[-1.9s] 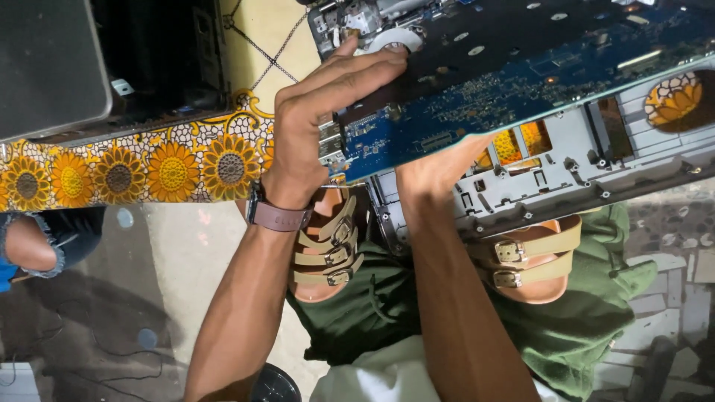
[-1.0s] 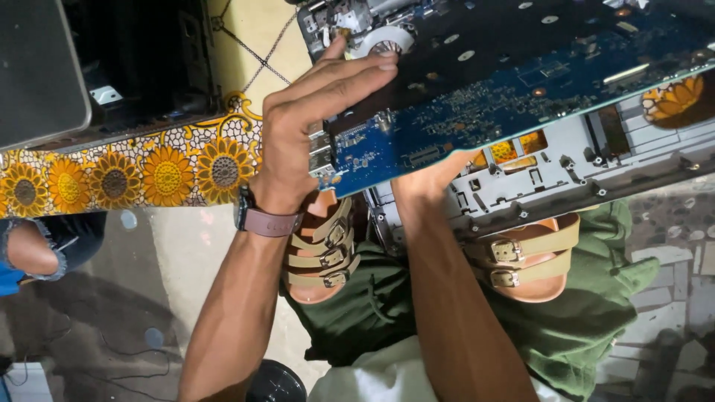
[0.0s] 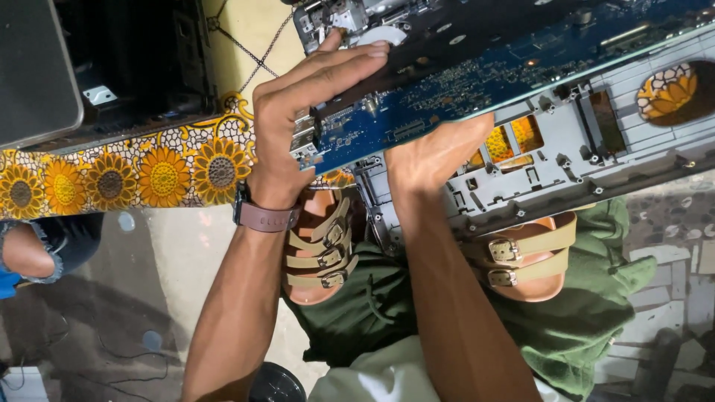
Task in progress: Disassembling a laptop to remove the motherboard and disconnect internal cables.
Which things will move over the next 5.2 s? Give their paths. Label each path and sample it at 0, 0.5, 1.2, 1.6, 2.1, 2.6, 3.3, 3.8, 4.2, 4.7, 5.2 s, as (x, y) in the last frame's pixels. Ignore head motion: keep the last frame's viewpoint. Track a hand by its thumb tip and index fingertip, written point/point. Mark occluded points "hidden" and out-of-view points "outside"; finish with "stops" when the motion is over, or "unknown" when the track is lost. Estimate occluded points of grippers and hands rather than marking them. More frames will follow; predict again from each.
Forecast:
left hand: (376, 96)/(378, 61) (376, 98)/(380, 61) (368, 91)/(378, 63) (375, 96)/(378, 64) (376, 106)/(377, 65) (373, 94)/(379, 57) (380, 103)/(383, 62) (371, 97)/(385, 68) (382, 101)/(385, 62) (359, 98)/(384, 69) (381, 109)/(380, 54)
right hand: (409, 75)/(453, 69) (393, 69)/(428, 62) (401, 69)/(425, 60) (403, 65)/(419, 55) (409, 67)/(415, 56) (452, 89)/(448, 111) (432, 73)/(432, 119) (423, 77)/(421, 121) (416, 74)/(416, 116) (408, 73)/(409, 117) (431, 58)/(430, 104)

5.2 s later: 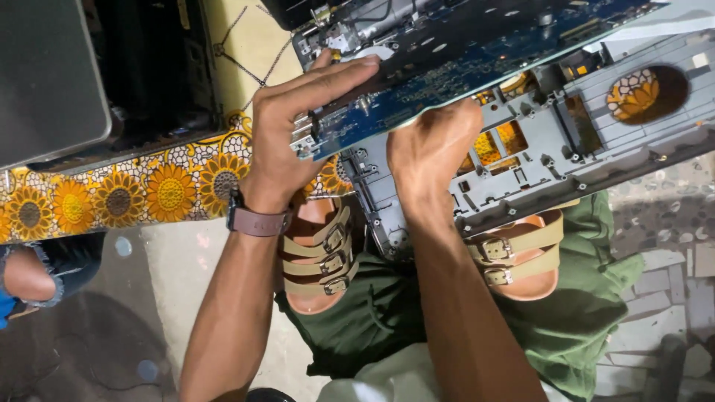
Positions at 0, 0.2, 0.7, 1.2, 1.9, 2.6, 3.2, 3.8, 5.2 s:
blue and black laptop motherboard: (467, 63) (476, 66) (468, 42) (459, 32) (457, 28) (456, 13) (454, 3) outside (435, 15)
left hand: (375, 115)/(373, 66) (373, 126)/(371, 74) (357, 94)/(366, 58) (352, 90)/(360, 50) (348, 93)/(358, 50) (358, 86)/(355, 42) (347, 81)/(351, 38) (348, 77)/(348, 31) (362, 78)/(352, 35)
right hand: (418, 70)/(420, 112) (409, 68)/(412, 111) (398, 62)/(403, 93) (395, 57)/(385, 82) (390, 58)/(404, 104) (397, 86)/(401, 96) (405, 85)/(408, 83) (418, 64)/(424, 56) (425, 69)/(449, 115)

